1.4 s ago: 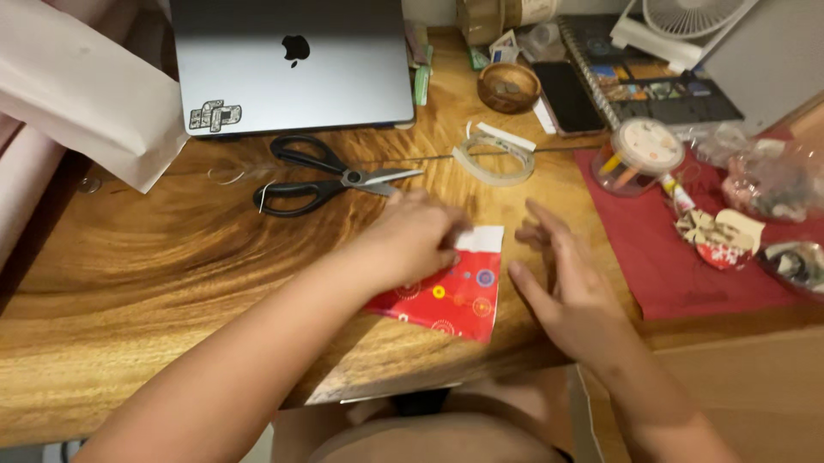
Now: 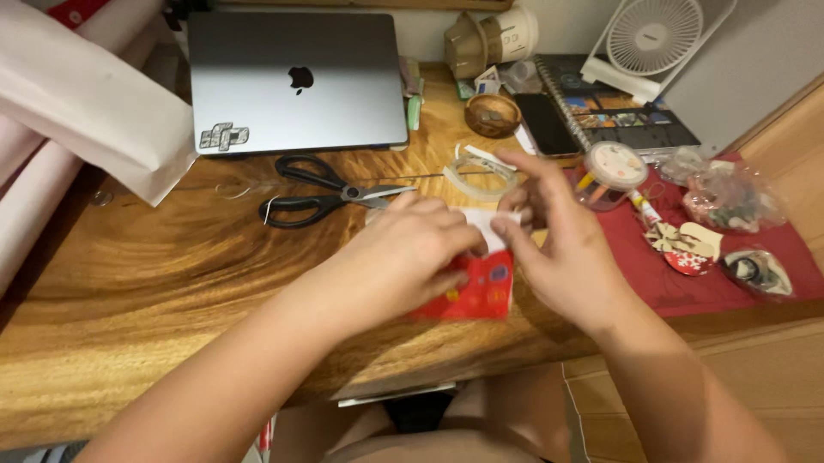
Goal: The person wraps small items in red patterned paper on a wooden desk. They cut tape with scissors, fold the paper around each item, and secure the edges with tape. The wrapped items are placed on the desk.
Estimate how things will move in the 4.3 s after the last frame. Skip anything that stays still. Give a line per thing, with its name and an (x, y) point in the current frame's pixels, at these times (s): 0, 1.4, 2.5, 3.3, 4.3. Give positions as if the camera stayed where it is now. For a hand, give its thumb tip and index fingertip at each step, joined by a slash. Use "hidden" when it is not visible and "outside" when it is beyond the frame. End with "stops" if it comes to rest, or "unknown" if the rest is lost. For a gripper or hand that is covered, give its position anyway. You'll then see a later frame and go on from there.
red patterned paper pouch: (463, 266) (527, 245) (522, 260) (514, 256) (496, 240)
red snowflake ornament bunch: (682, 251) (682, 251) (675, 244) (635, 162) (608, 166)
left hand: (462, 285)/(472, 254) (469, 250)/(471, 242) (468, 250)/(471, 253) (461, 236)/(467, 244) (447, 226)/(450, 230)
right hand: (498, 226)/(505, 157) (524, 280)/(521, 261) (672, 274)/(661, 222) (627, 200)/(645, 114) (644, 192)/(597, 138)

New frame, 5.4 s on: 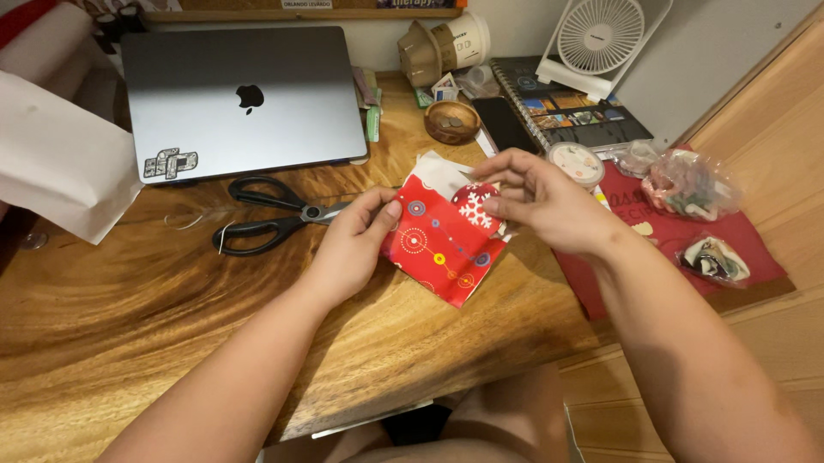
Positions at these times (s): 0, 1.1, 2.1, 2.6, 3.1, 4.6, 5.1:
red patterned paper pouch: (445, 231) (425, 174) (444, 233) (454, 251) (447, 248) (439, 248) (436, 248)
red snowflake ornament bunch: (478, 207) (441, 250) stops
pale wooden ornament with bow: (642, 233) (642, 233) (642, 233) (642, 233) (642, 233) (637, 225) (618, 238)
left hand: (398, 206)/(409, 206) (368, 191)/(378, 189) (427, 268)/(415, 243) (408, 277)/(416, 241) (419, 274)/(412, 259) (403, 272)/(398, 253) (402, 276)/(392, 258)
right hand: (484, 205)/(472, 178) (479, 189)/(486, 152) (442, 265)/(443, 238) (483, 284)/(481, 267) (480, 276)/(480, 267) (601, 251)/(612, 228) (595, 239)/(629, 214)

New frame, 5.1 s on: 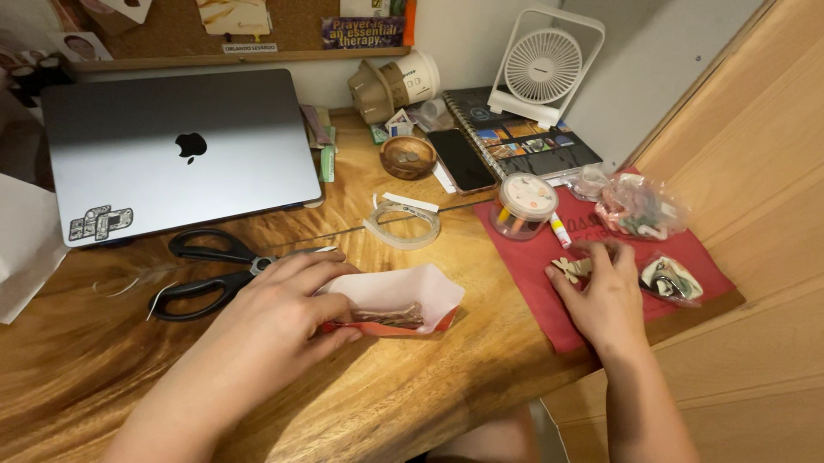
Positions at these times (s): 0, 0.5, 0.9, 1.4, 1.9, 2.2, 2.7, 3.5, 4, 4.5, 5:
red patterned paper pouch: (389, 304) (387, 301) (392, 296) (368, 308) (374, 312) (379, 311) (375, 317) (389, 303) (398, 314) (406, 315) (408, 341)
pale wooden ornament with bow: (573, 269) (584, 269) (568, 270) (373, 300) (377, 309) (377, 326) (376, 332) hidden hidden hidden hidden
left hand: (354, 338)/(342, 319) (351, 333)/(344, 312) (348, 333)/(341, 313) (343, 346)/(338, 322) (340, 348)/(340, 334) (345, 367)/(348, 353) (335, 356)/(337, 340) (367, 298)/(375, 275) (370, 307)/(382, 301) (358, 290)/(380, 296) (348, 316)/(387, 294)
right hand: (552, 270)/(581, 244) (563, 278)/(590, 233) (532, 290)/(586, 224) (400, 304)/(396, 280) (418, 284)/(406, 268) (415, 315)/(407, 298) (439, 331)/(473, 248) (415, 308)/(406, 293) (433, 297)/(417, 298) (444, 286)/(426, 289) (467, 298)/(437, 282)

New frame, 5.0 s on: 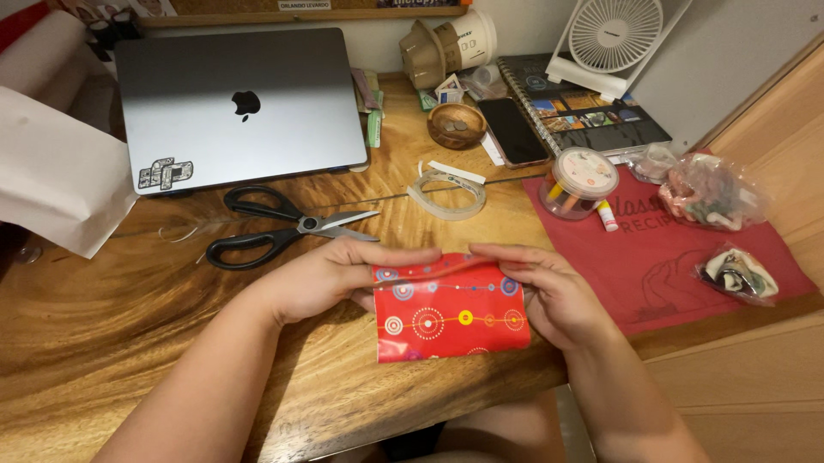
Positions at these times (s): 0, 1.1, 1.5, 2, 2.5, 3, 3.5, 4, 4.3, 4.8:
red patterned paper pouch: (451, 309) (443, 296) (431, 299) (423, 312) (419, 314) (427, 300) (416, 308) (424, 301) (407, 315) (408, 315)
left hand: (393, 279)/(433, 259) (373, 240)/(400, 235) (412, 268)/(408, 277) (406, 280)/(407, 282) (423, 280)/(402, 282) (368, 268)/(365, 280) (394, 280)/(390, 282) (372, 239)/(363, 229) (421, 276)/(409, 275) (348, 284)/(346, 289)
right hand: (515, 272)/(484, 253) (478, 262)/(524, 270) (461, 263)/(470, 223) (459, 269)/(457, 273) (457, 273)/(452, 278) (467, 255)/(465, 257) (458, 254)/(456, 257) (468, 249)/(466, 251) (450, 261)/(446, 261) (457, 264)/(461, 267)

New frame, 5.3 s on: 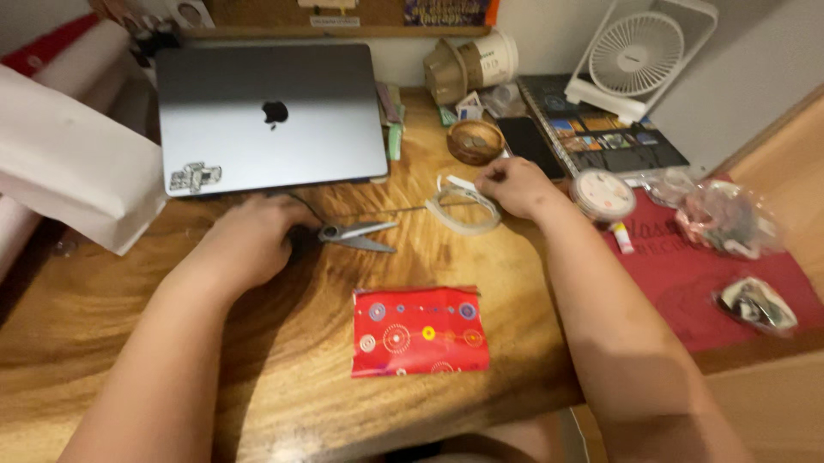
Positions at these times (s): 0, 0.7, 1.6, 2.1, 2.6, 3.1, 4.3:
black-handled scissors: (328, 233) (329, 233) (321, 199) (404, 202) (400, 198) (398, 198) (403, 204)
wide white tape strip: (466, 185) (468, 181) (478, 126) (490, 121) (471, 131) (468, 132) (474, 128)
left hand: (284, 238)/(318, 222) (287, 263)/(308, 197) (281, 235)/(298, 194) (389, 251)/(377, 173) (394, 243)/(374, 170) (393, 246)/(374, 174) (393, 259)/(392, 195)
right hand: (480, 184)/(484, 179) (480, 186)/(486, 183) (482, 150)/(485, 136) (483, 147)/(525, 110) (468, 160)/(508, 109) (460, 163)/(502, 114) (460, 160)/(499, 120)

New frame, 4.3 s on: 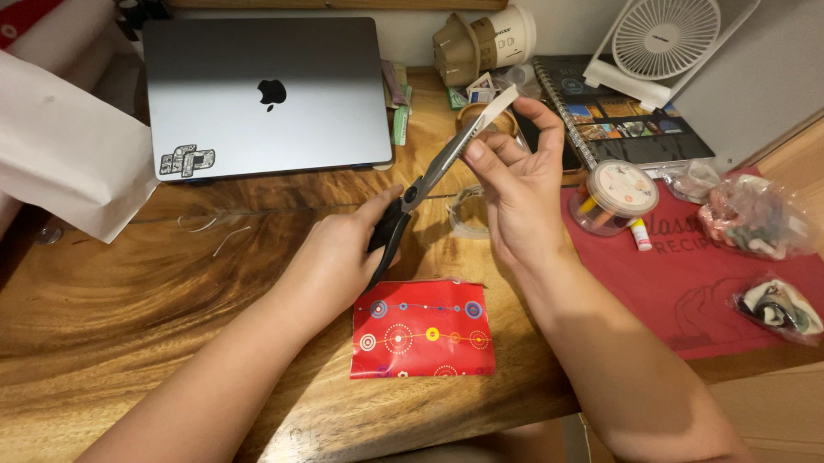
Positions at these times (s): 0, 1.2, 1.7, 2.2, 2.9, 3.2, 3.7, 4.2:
black-handled scissors: (409, 195) (383, 200) (378, 201) (390, 209) (394, 214) (388, 209) (378, 207) (344, 235)
wide white tape strip: (491, 113) (522, 140) (487, 180) (505, 149) (482, 180) (484, 180) (487, 181) (491, 181)
thin white tape strip: hidden hidden hidden (440, 202) (446, 208) (440, 198) (438, 193) (445, 142)
left hand: (397, 253)/(396, 185) (358, 248)/(355, 183) (351, 246)/(358, 184) (357, 253)/(376, 175) (358, 256)/(375, 186) (361, 251)/(376, 179) (353, 246)/(362, 181) (299, 257)/(317, 202)
right hand: (473, 149)/(516, 104) (514, 133)/(511, 124) (479, 186)/(499, 139) (493, 164)/(518, 128) (477, 180)/(505, 126) (461, 189)/(465, 158) (465, 186)/(473, 181) (477, 164)/(480, 158)

